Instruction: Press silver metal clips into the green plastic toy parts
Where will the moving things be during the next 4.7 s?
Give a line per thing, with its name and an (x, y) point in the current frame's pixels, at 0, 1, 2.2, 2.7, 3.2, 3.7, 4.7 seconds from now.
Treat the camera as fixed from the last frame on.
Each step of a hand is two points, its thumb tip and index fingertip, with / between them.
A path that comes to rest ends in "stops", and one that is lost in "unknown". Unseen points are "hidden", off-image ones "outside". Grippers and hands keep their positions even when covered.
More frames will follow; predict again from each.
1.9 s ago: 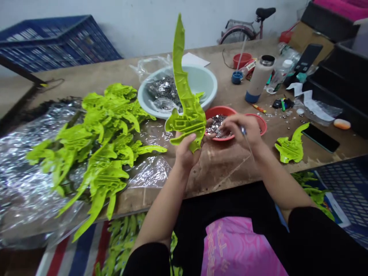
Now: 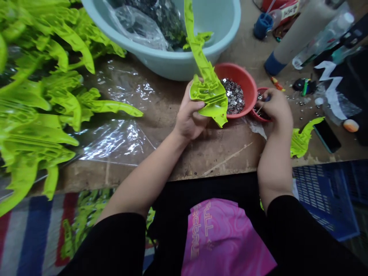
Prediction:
green plastic toy half with long tail: (210, 83) (210, 80) (222, 128) (223, 92) (215, 85) (215, 84) (220, 82)
small screwdriver with clear blue handle: hidden (233, 128) (239, 125) (251, 97) (224, 95) (228, 100) (229, 100)
small silver metal clip: hidden (217, 101) (219, 114) hidden hidden hidden hidden
left hand: (206, 104)/(201, 82) (215, 103)/(204, 80) (209, 125)/(228, 114) (214, 102)/(213, 88) (210, 94)/(205, 77) (211, 89)/(204, 79) unknown

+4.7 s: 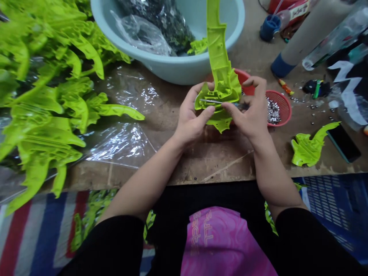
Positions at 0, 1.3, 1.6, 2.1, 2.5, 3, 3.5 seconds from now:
green plastic toy half with long tail: (222, 86) (224, 96) (227, 99) (224, 96) (226, 104) (224, 108) (226, 107)
small screwdriver with clear blue handle: (231, 104) (227, 108) (231, 111) (229, 109) (271, 107) (259, 112) (265, 113)
right hand: (222, 106)/(240, 89) (222, 108)/(228, 112) (225, 114)/(241, 97) (220, 107)/(232, 92) (285, 87)/(239, 104) (232, 105)/(226, 120) (238, 105)/(229, 120)

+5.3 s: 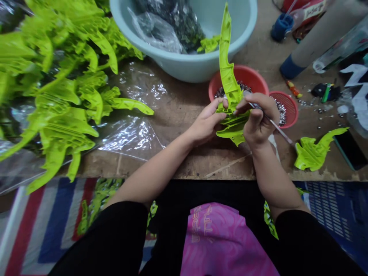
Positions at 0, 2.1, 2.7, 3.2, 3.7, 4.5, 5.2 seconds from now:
green plastic toy half with long tail: hidden (250, 165) (240, 165) (260, 142) (212, 80) (216, 88) (213, 85)
small screwdriver with clear blue handle: hidden (320, 207) (265, 96) (267, 87) (252, 91) (269, 94) (270, 95)

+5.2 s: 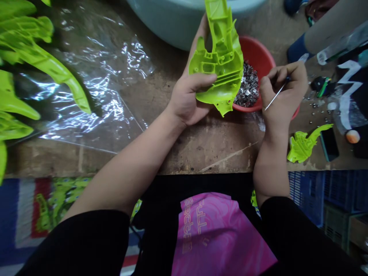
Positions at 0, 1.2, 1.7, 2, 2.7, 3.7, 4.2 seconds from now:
green plastic toy half with long tail: (221, 57) (231, 66) (235, 65) (234, 66) (236, 71) (243, 75) (247, 78)
small screwdriver with clear blue handle: (285, 83) (259, 100) (260, 105) (265, 104) (296, 90) (272, 97) (282, 99)
small silver metal clip: hidden hidden (235, 100) (237, 98) hidden (240, 91) (245, 94)
left hand: (218, 74)/(218, 17) (237, 86)/(222, 30) (243, 105)/(225, 35) (234, 55)/(223, 25) (230, 90)/(227, 36) unknown
right hand: (258, 76)/(277, 84) (232, 96)/(240, 104) (236, 109)/(238, 106) (237, 105)/(238, 98) (274, 70)/(281, 91) (242, 88)/(258, 99) (249, 96)/(261, 103)

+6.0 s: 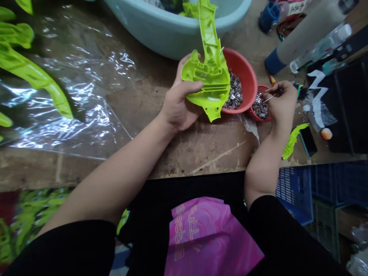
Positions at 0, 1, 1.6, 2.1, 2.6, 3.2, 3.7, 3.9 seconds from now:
green plastic toy half with long tail: (212, 69) (224, 87) (221, 115) (221, 115) (220, 115) (221, 116) (229, 99) (224, 87)
small screwdriver with clear blue handle: (278, 93) (252, 103) (256, 96) (255, 96) (255, 99) (251, 100) (288, 95) (263, 90)
small silver metal clip: hidden (222, 108) (224, 100) (223, 100) (221, 100) (220, 102) hidden hidden
left hand: (202, 83)/(202, 51) (225, 109)/(223, 77) (217, 124)/(236, 103) (216, 123)/(237, 102) (215, 122)/(239, 109) (218, 127)/(235, 110) (218, 112)/(229, 93) (215, 101)/(219, 78)
right hand: (261, 93)/(271, 92) (225, 118)/(236, 111) (227, 102)/(238, 111) (227, 102)/(238, 112) (223, 101)/(234, 113) (224, 101)/(232, 115) (314, 99)/(287, 66) (272, 85)/(261, 85)

